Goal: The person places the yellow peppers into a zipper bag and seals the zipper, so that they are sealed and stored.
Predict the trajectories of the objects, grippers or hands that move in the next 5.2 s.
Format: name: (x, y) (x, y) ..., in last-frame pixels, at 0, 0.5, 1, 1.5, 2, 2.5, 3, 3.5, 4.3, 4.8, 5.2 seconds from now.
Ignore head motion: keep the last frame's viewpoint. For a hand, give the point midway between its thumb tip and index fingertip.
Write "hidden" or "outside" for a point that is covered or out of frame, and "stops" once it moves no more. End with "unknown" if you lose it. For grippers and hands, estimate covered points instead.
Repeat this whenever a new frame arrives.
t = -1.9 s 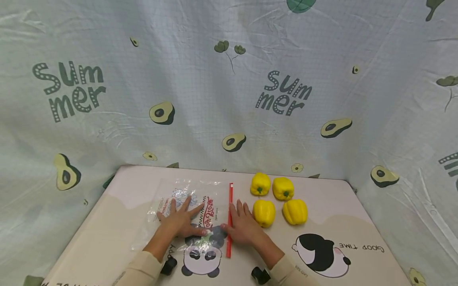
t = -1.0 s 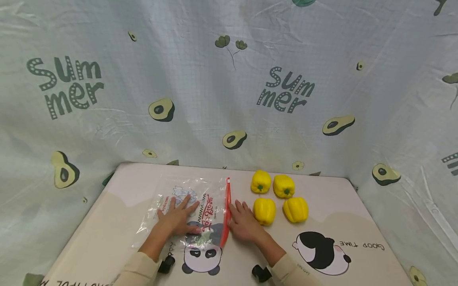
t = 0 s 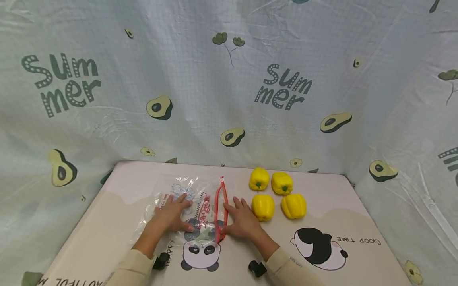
left hand: (189, 216) (185, 211) (183, 210) (183, 208) (187, 207) (190, 205) (192, 197) (197, 210) stops
right hand: (219, 216) (219, 217) (220, 217) (220, 216) (219, 216) (219, 216) (220, 215) (219, 215) (219, 215) (218, 209) (226, 201)

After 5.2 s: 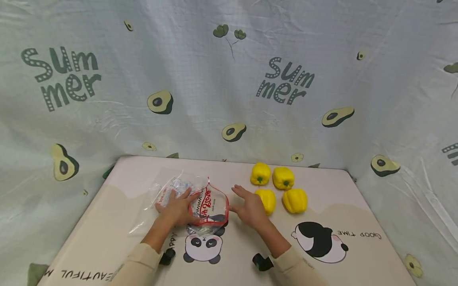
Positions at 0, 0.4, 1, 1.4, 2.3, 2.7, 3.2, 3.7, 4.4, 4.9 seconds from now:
yellow bell pepper: (267, 199) (267, 199) (261, 201) (262, 200) (263, 201) (264, 199) (260, 199) (256, 199) (249, 198) (245, 199)
right hand: (227, 196) (240, 191) (258, 192) (262, 196) (263, 202) (264, 201) (260, 200) (255, 198) (249, 199) (245, 198)

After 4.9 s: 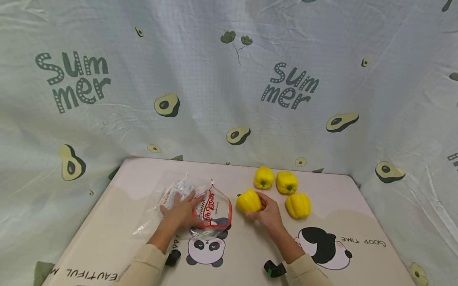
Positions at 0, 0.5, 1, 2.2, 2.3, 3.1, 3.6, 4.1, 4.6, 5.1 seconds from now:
yellow bell pepper: (249, 202) (245, 202) (241, 202) (230, 203) (228, 203) (222, 204) (217, 203) (217, 201) (216, 201) (213, 199)
right hand: (248, 202) (243, 202) (240, 202) (227, 202) (226, 202) (221, 203) (214, 203) (214, 200) stops

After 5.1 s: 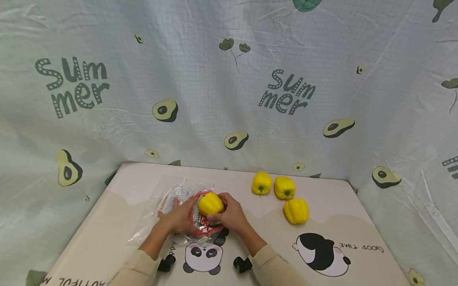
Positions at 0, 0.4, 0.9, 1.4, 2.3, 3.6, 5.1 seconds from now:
yellow bell pepper: (210, 204) (208, 202) (207, 203) (207, 200) (206, 197) (199, 193) (192, 192)
right hand: (209, 205) (208, 206) (210, 206) (210, 204) (209, 204) (204, 206) (197, 207)

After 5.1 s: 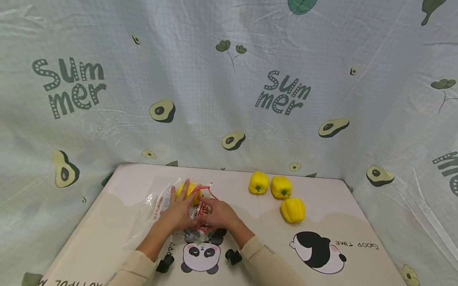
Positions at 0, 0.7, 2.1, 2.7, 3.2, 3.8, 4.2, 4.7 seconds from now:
yellow bell pepper: (292, 210) (292, 210) (292, 210) (292, 210) (290, 208) (291, 207) (287, 206) (281, 205)
right hand: (195, 207) (207, 199) (258, 187) (286, 187) (295, 198) (294, 206) (289, 204) (283, 204)

